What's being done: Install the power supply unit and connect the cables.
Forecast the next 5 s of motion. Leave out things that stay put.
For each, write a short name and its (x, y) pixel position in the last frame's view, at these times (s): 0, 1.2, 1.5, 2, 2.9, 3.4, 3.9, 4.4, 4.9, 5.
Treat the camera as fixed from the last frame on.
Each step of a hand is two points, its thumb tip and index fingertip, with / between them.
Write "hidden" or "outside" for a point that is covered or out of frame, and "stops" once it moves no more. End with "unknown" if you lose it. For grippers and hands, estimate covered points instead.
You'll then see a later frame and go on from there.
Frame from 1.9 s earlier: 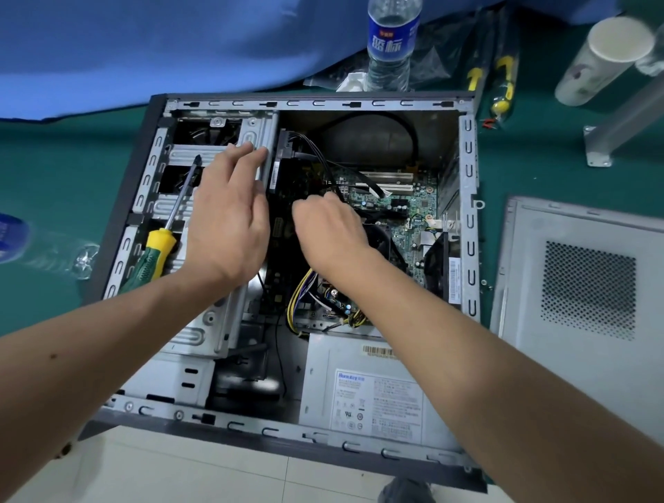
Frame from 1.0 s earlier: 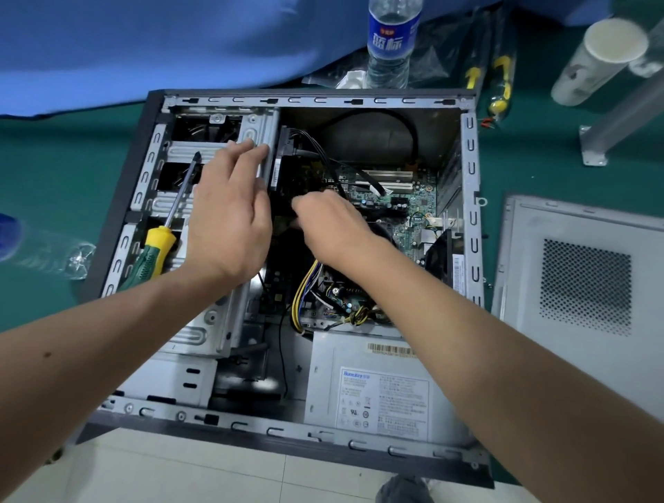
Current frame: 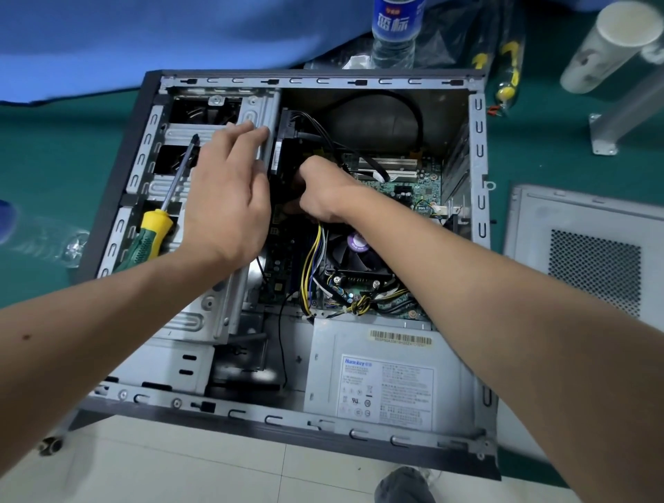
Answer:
right hand: (295, 200)/(297, 197) (314, 197)/(302, 196) (304, 199)/(301, 195) (269, 191)/(270, 181) (274, 188)/(281, 179) (283, 178)/(282, 173) (282, 183)/(279, 181) (278, 171)/(282, 170) (281, 180)/(281, 179) (282, 182)/(281, 180)

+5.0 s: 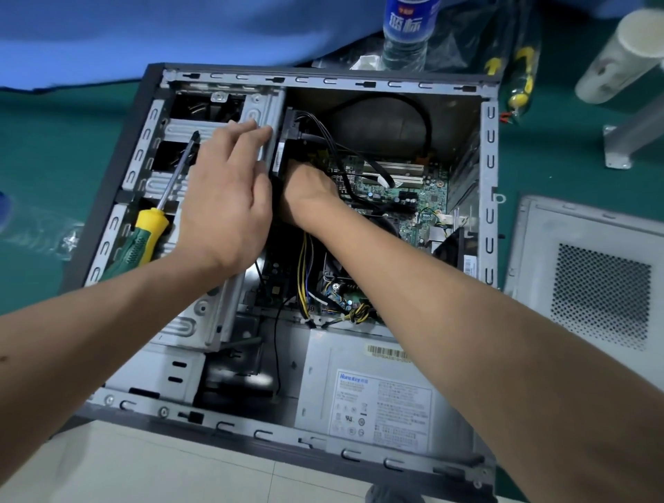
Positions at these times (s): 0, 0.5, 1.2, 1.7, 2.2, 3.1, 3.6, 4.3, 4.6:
green and yellow screwdriver: (153, 220) (153, 220) (153, 220) (153, 220) (153, 220) (153, 220) (133, 229) (627, 274) (568, 246)
yellow, blue and black power cable bundle: (305, 260) (304, 259) (308, 265) (302, 268) (303, 247) stops
left hand: (257, 166)/(261, 126) (255, 165)/(259, 127) (259, 175)/(261, 134) (261, 181)/(262, 144) (262, 176)/(265, 140) (203, 203)/(202, 143) (147, 241)/(129, 203) (395, 304)/(355, 291) (409, 309)/(376, 322)
right hand: (283, 182)/(283, 179) (289, 181)/(291, 176) (285, 192)/(288, 190) (319, 233)/(314, 227) (422, 196)/(422, 175) (428, 183)/(423, 177) (403, 191)/(392, 168) (587, 329)/(596, 348) (538, 298)/(554, 302)

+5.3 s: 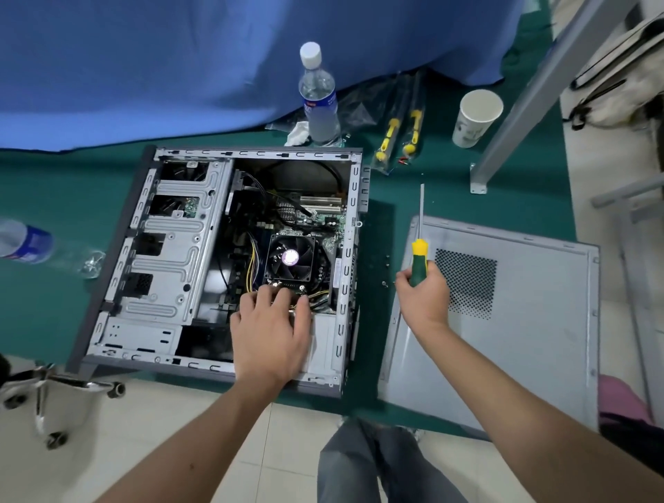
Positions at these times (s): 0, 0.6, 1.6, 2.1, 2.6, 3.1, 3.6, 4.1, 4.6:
green and yellow screwdriver: (419, 248) (400, 282) (403, 361) (403, 377) (420, 361) (477, 363) (462, 348) (436, 346) (428, 349)
small silver screw: hidden (357, 327) (294, 311) (289, 324) (310, 333) (379, 340) (381, 329) (361, 328) (357, 332)
left hand: (300, 297)/(293, 309) (354, 348)/(357, 329) (283, 323)/(292, 311) (281, 327)/(288, 323) (305, 336)/(313, 333) (374, 340)/(371, 335) (372, 323)/(373, 326) (358, 324)/(357, 325) (358, 320)/(359, 328)
right hand: (403, 274)/(408, 280) (356, 332)/(375, 328) (413, 391)/(403, 365) (416, 410)/(404, 370) (466, 378)/(468, 356) (529, 377)/(525, 360) (498, 370)/(506, 345) (466, 369)/(474, 346) (462, 366)/(468, 347)

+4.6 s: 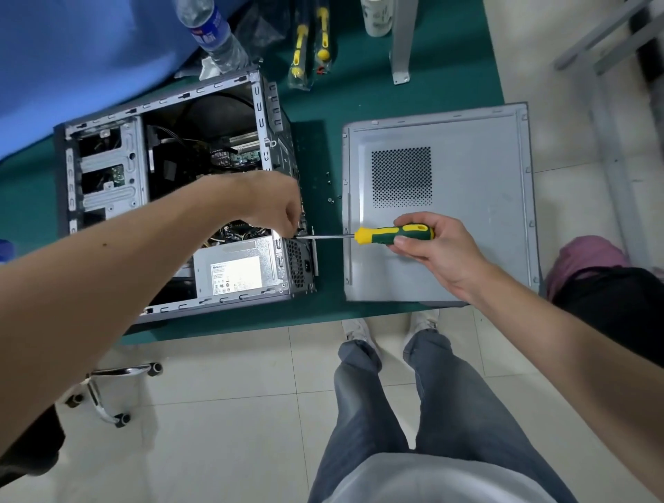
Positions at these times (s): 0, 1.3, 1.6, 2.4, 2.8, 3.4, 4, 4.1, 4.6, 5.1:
green and yellow screwdriver: (363, 236) (365, 225) stops
left hand: (295, 228)/(294, 233) (252, 230)/(247, 242) (251, 231)/(247, 244) (252, 230)/(250, 243) (252, 229)/(251, 244) (252, 230)/(250, 248) stops
right hand: (395, 242)/(395, 224) (393, 202)/(395, 213) (393, 202)/(399, 216) (395, 200)/(397, 213) (394, 199)/(393, 214) (394, 209)/(396, 208) (394, 200)/(395, 211) (397, 209)/(398, 203) (395, 210)/(396, 209) (392, 207)/(396, 211)

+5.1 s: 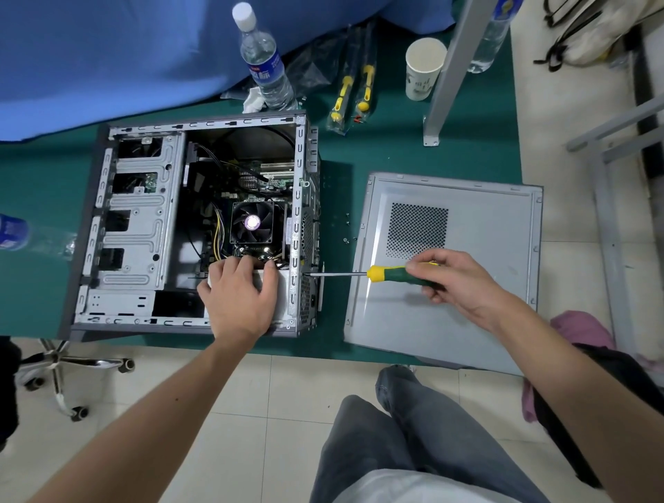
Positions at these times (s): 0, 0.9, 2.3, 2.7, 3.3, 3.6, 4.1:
green and yellow screwdriver: (376, 274) (375, 277) (376, 276) (408, 250) (364, 219) (357, 223) (382, 233)
right hand: (405, 266)/(409, 270) (406, 270)/(409, 277) (400, 267)/(397, 275) (416, 269)/(407, 274) (358, 237)/(361, 240) (354, 234)/(359, 243) (369, 251)/(373, 261)

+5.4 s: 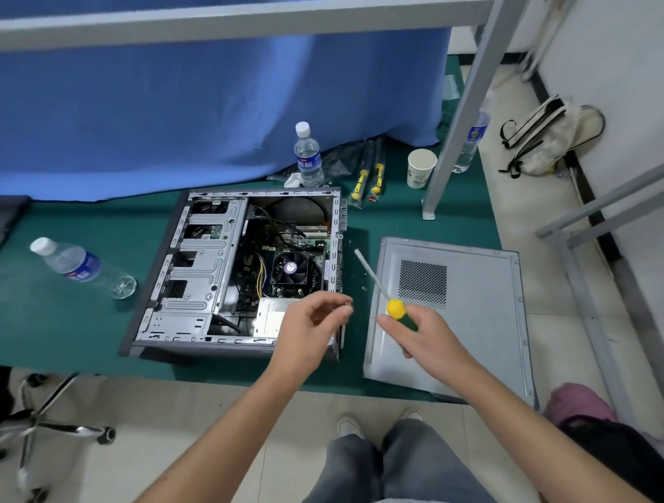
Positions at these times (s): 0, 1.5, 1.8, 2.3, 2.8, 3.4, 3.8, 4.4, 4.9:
green and yellow screwdriver: (395, 308) (385, 354) (388, 342) (430, 338) (404, 355) (393, 358) (393, 361) (392, 359) (391, 354)
small silver screw: (350, 304) (307, 335) (311, 337) (365, 328) (351, 350) (340, 354) stops
left hand: (349, 311)/(353, 303) (301, 337)/(307, 336) (306, 338)/(310, 338) (362, 324)/(361, 324) (349, 349)/(350, 346) (342, 353)/(343, 352) (344, 331)/(343, 339) (313, 293)/(296, 288) (312, 295)/(297, 312)
right hand: (379, 316)/(397, 334) (405, 369)/(401, 349) (414, 348)/(418, 333) (463, 343)/(458, 338) (432, 363)/(433, 351) (421, 366)/(420, 352) (421, 358)/(420, 356) (414, 349)/(415, 357) (412, 344)/(418, 349)

